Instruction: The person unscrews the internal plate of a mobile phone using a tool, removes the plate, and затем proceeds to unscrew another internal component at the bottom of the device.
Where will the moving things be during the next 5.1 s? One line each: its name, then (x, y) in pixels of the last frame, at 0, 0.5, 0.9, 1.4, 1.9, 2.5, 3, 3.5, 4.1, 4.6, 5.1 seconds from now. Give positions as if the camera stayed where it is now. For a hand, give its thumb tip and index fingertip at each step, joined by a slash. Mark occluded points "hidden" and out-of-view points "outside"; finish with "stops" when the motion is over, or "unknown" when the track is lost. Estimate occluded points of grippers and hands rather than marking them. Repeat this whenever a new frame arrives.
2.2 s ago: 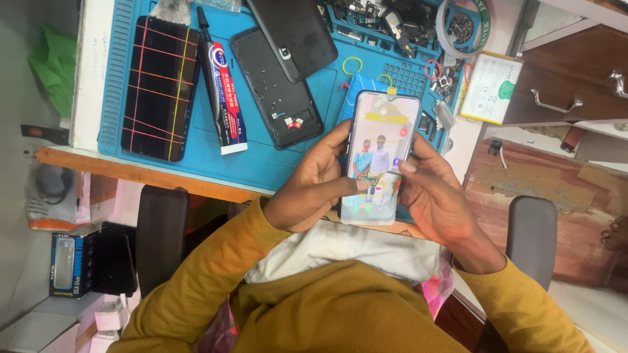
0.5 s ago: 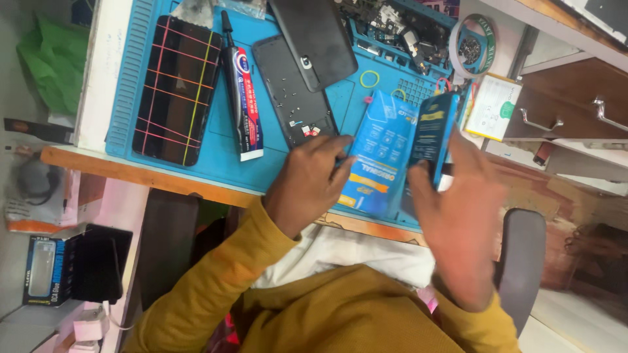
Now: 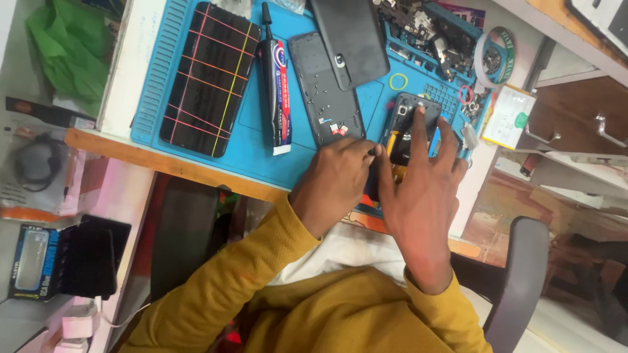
smartphone with open back: (406, 147) (406, 156) (410, 162) stops
dark grey phone case: (350, 35) (350, 35) (350, 35) (356, 35) (385, 49) (368, 215) (351, 279) (243, 123) (262, 149) (253, 129) (251, 114)
glue tube: (277, 92) (277, 92) (277, 92) (277, 92) (277, 92) (277, 92) (277, 92) (341, 111) (368, 186) (340, 183) (419, 22)
left hand: (371, 154)/(374, 149) (355, 132)/(355, 121) (328, 108)/(327, 98) (320, 104)/(316, 93) (314, 101)/(317, 87) (394, 207)/(434, 176) (337, 304)/(403, 306) (201, 105)/(269, 92) (242, 109)/(300, 111) (203, 104)/(259, 82) (258, 82)/(216, 41)
right hand: (382, 156)/(425, 111) (377, 177)/(438, 132) (397, 92)/(415, 76) (391, 65)/(398, 59) (442, 67)/(436, 64) (432, 144)/(424, 139) (253, 147)/(298, 144) (384, 154)/(379, 151) (418, 211)/(415, 187) (379, 204)/(370, 179) (452, 55)/(461, 30)

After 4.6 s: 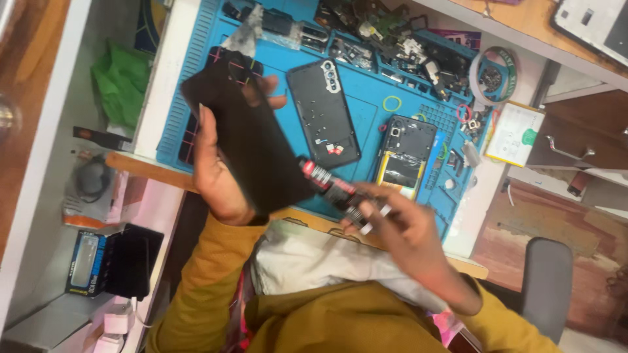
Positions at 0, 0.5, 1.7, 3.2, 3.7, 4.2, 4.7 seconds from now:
smartphone with open back: (402, 168) (402, 168) (402, 168) (395, 168) (388, 164) stops
dark grey phone case: (247, 137) (249, 126) (268, 130) (258, 120) stops
glue tube: (336, 191) (403, 43) (418, 54) stops
silver precision screwdriver: hidden hidden hidden (475, 135) (401, 97) (399, 110) (403, 113)
left hand: (198, 113)/(245, 95) (250, 97)/(214, 64) (276, 110)/(270, 89) (389, 174)/(388, 98) (297, 85)/(309, 69) (296, 83)/(308, 69) (312, 90)/(320, 74)
right hand: (366, 208)/(359, 186) (426, 68)/(433, 46) (500, 139)/(508, 127) (461, 152)/(453, 152) (389, 115)/(412, 73) (392, 121)/(425, 80) (393, 125)/(427, 86)

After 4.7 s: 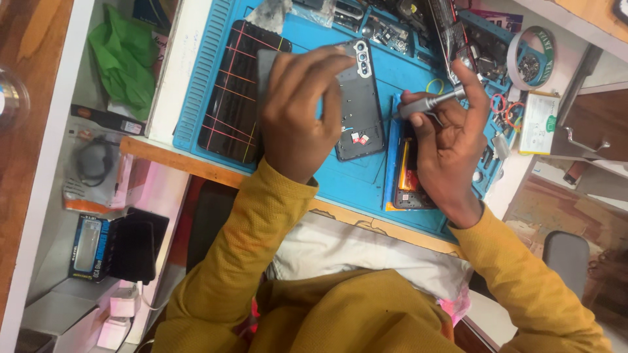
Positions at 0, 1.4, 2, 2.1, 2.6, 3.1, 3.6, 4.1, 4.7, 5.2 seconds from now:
silver precision screwdriver: (429, 102) (423, 99) (423, 99) (423, 99) (419, 109) (417, 113) (420, 106) (433, 76) (422, 73) (423, 72)
left hand: (335, 74)/(347, 57) (354, 101)/(354, 75) (355, 101)/(354, 74) (355, 100)/(354, 73) (355, 100)/(353, 73) (353, 100)/(352, 73) (353, 100)/(353, 75) (339, 99)/(354, 77) (337, 99)/(353, 76) (345, 99)/(354, 76)
right hand: (417, 114)/(459, 73) (411, 109)/(447, 71) (411, 110)/(447, 70) (412, 111)/(446, 70) (409, 120)/(439, 75) (412, 120)/(433, 81) (416, 113)/(440, 81) (418, 88)/(465, 43) (409, 85)/(452, 42) (411, 84)/(455, 41)

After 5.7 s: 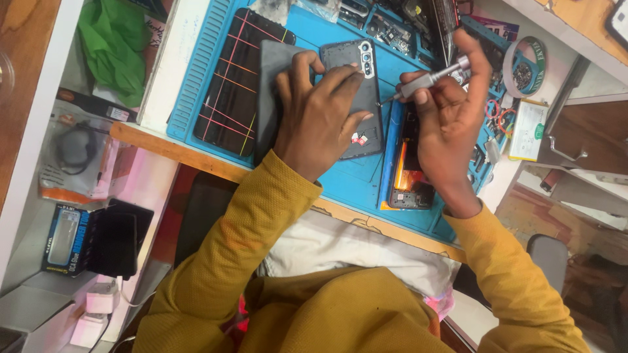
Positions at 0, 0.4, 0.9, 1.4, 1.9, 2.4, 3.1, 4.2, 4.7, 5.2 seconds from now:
silver precision screwdriver: (430, 79) (420, 77) (423, 78) (389, 66) (388, 54) (410, 51) (432, 83) (439, 86) (492, 93) (474, 132)
left hand: (366, 113)/(361, 75) (334, 98)/(359, 74) (336, 102)/(365, 71) (318, 81)/(343, 47) (313, 76)/(333, 46) (336, 78)/(349, 51) (375, 107)/(381, 101) (377, 112)/(377, 104) (370, 118)/(376, 115) (361, 125)/(380, 124)
right hand: (414, 87)/(462, 43) (411, 85)/(449, 44) (409, 87)/(457, 46) (379, 79)/(420, 29) (376, 66)/(415, 16) (397, 64)/(445, 17) (426, 90)/(467, 49) (431, 94)/(476, 55) (489, 104)/(532, 65) (465, 136)/(510, 105)

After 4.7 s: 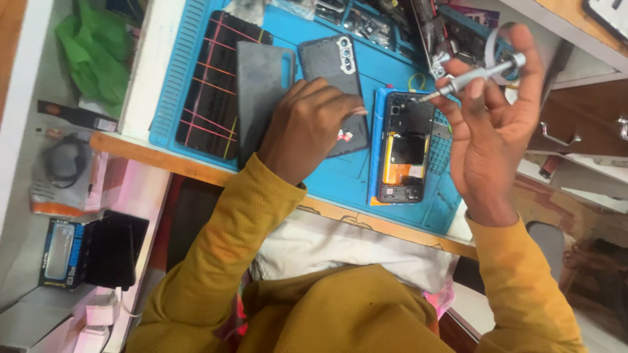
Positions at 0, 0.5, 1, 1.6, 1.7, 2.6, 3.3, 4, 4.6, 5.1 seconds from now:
silver precision screwdriver: (475, 76) (461, 118) (459, 117) (458, 115) (458, 115) (458, 113) (434, 128) (431, 123) (428, 125) (421, 126)
left hand: (351, 110)/(358, 107) (343, 118)/(362, 116) (337, 102)/(349, 100) (344, 104)/(350, 101) (343, 104)/(349, 101) (348, 105)/(350, 100) (350, 108)/(352, 102) (352, 112)/(353, 106) (360, 128)/(362, 121) (369, 132)/(364, 130)
right hand: (471, 89)/(516, 46) (451, 123)/(497, 88) (449, 120)/(498, 90) (445, 115)/(494, 86) (446, 114)/(494, 85) (446, 112)/(494, 81) (446, 136)/(445, 107) (447, 135)/(440, 104) (440, 136)/(435, 105) (435, 128)/(436, 100)

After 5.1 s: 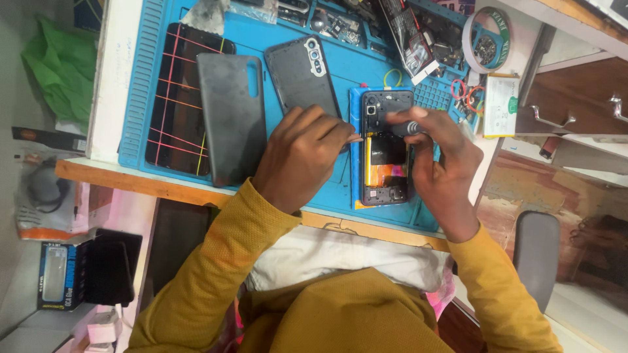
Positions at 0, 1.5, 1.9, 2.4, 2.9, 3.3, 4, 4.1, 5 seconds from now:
silver precision screwdriver: (404, 128) (432, 134) (421, 105) (415, 99) (413, 103) (392, 127) (393, 125) (395, 121) (393, 127)
left hand: (351, 138)/(346, 137) (354, 150)/(356, 144) (349, 154)/(354, 147) (345, 154)/(351, 149) (346, 153)/(347, 152) (346, 152)/(349, 150) (352, 150)/(347, 144) stops
right hand: (420, 129)/(416, 102) (423, 139)/(480, 98) (409, 94)/(439, 65) (395, 92)/(430, 61) (389, 103)/(433, 70) (412, 133)/(398, 109) (414, 132)/(401, 104) (407, 132)/(403, 101) (398, 132)/(396, 109)

